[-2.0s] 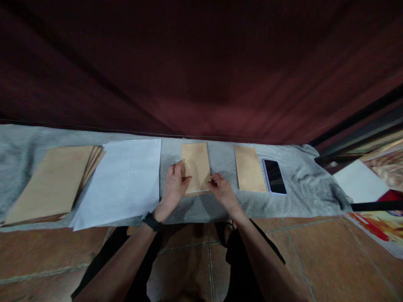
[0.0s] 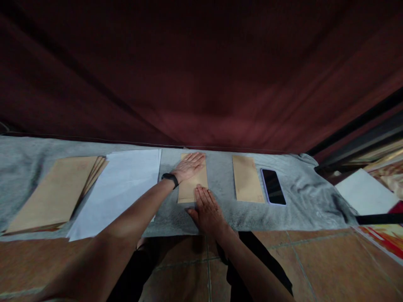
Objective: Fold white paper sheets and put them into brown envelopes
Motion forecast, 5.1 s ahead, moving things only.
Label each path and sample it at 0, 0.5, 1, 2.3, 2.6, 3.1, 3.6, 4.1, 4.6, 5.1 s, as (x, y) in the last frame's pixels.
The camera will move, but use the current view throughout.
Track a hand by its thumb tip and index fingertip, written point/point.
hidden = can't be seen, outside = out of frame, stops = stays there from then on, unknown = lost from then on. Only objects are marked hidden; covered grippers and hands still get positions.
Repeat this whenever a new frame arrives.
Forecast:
brown envelope: (193, 178) (193, 177) (193, 179) (193, 177) (193, 176) (202, 168) (199, 176) (196, 184) stops
left hand: (202, 166)/(205, 158) (198, 187)/(205, 178) (198, 217)/(200, 198) (184, 201)/(185, 184) (187, 196)/(179, 178) (194, 187)/(193, 180) unknown
right hand: (188, 211)/(195, 191) (200, 200)/(205, 186) (204, 196)/(205, 183) (197, 203)/(205, 186) (193, 204)/(204, 185) (209, 184)/(197, 183) unknown

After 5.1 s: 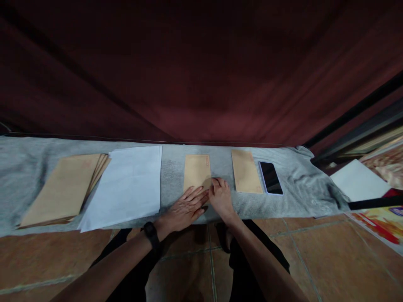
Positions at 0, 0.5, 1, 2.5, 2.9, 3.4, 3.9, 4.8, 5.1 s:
brown envelope: (197, 179) (198, 176) (197, 178) (195, 178) (197, 177) (198, 178) (198, 178) (197, 178) (211, 170)
left hand: (203, 210)/(211, 197) (204, 213)/(207, 194) (205, 215)/(205, 195) (201, 209)/(200, 190) (195, 190)/(197, 176) (196, 175)/(198, 164) (195, 175)/(197, 164) (189, 186)/(187, 177) (198, 182)/(195, 172)
right hand: (213, 187)/(210, 180) (211, 189)/(210, 185) (206, 191)/(207, 181) (200, 182)/(201, 170) (196, 182)/(198, 172) (198, 171)/(200, 162) (198, 171)/(200, 162) (209, 188)/(208, 184) (226, 175)/(226, 170)

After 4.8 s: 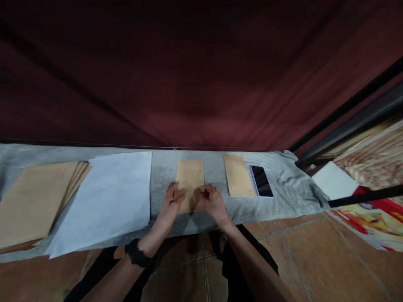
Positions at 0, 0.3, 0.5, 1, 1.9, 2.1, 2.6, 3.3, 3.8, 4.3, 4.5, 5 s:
brown envelope: (190, 185) (204, 176) (230, 164) (235, 172) stops
white paper sheet: (110, 199) (110, 199) (110, 199) (110, 199) (110, 199) (110, 198) (110, 198) (190, 190) stops
left hand: (182, 194)/(179, 184) (192, 189)/(188, 179) (197, 191)/(196, 185) (202, 194)/(201, 188) (158, 223)/(160, 198) (132, 237)/(140, 212) (136, 228)/(142, 219) (203, 217)/(206, 210) (200, 206)/(203, 192) (189, 194)/(192, 180) (185, 193)/(184, 180) (181, 185)/(180, 172)
right hand: (203, 195)/(201, 190) (220, 181)/(220, 175) (244, 174)/(244, 170) (247, 182)/(247, 176) (201, 189)/(197, 187) (182, 200)/(176, 201) (182, 200)/(175, 201) (209, 185)/(206, 181) (212, 187)/(212, 175) (189, 191)/(191, 179) (194, 190)/(200, 177) (199, 183)/(200, 172)

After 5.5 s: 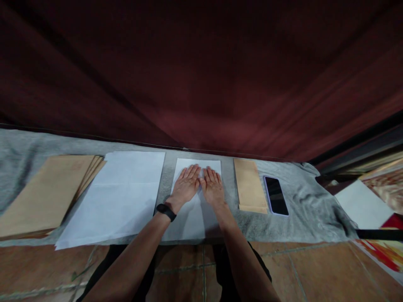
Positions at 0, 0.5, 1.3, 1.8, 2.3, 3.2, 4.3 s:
white paper sheet: (195, 195) (196, 196) (197, 196) (197, 197) (196, 196) (197, 187) (194, 190)
left hand: (197, 180)/(200, 169) (190, 184)/(186, 170) (185, 218)/(188, 200) (184, 237)/(199, 221) (180, 212)/(178, 220) (179, 193)/(177, 195) (176, 188)/(171, 193)
right hand: (202, 179)/(204, 170) (210, 186)/(215, 174) (212, 207)/(215, 192) (228, 209)/(214, 197) (222, 222)/(217, 224) (223, 193)/(221, 197) (221, 187)/(221, 191)

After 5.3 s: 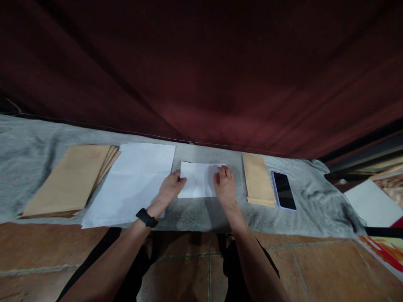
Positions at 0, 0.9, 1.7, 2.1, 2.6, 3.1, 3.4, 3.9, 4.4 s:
left hand: (185, 179)/(182, 184) (210, 182)/(207, 171) (197, 179)/(192, 167) (206, 181)/(208, 166) (202, 180)/(203, 167) (200, 179)/(197, 167) (198, 179)/(194, 167) (205, 185)/(202, 170) (205, 189)/(205, 175)
right hand: (218, 175)/(218, 169) (207, 183)/(206, 171) (219, 177)/(223, 167) (208, 172)/(207, 164) (205, 176)/(206, 167) (210, 177)/(213, 166) (216, 177)/(220, 167) (216, 178)/(218, 167) (210, 183)/(211, 171)

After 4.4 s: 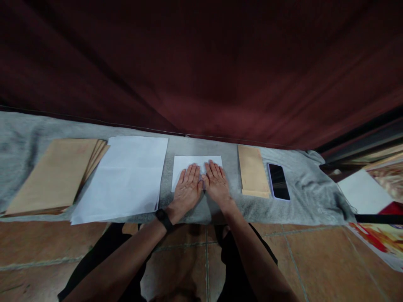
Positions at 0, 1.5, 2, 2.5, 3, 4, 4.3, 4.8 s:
white paper sheet: (198, 173) (198, 173) (198, 173) (200, 172) (215, 163) (198, 182) stops
left hand: (200, 182)/(199, 168) (189, 172)/(185, 159) (182, 177)/(177, 165) (183, 173)/(176, 160) (192, 168)/(189, 162) (208, 186)/(201, 169) (201, 184)/(194, 170) (188, 181)/(182, 167)
right hand: (204, 176)/(206, 164) (206, 169)/(210, 159) (216, 169)/(222, 160) (185, 196)/(190, 173) (232, 166)/(220, 159) (201, 184)/(198, 170) (204, 178)/(206, 166) (220, 174)/(223, 164)

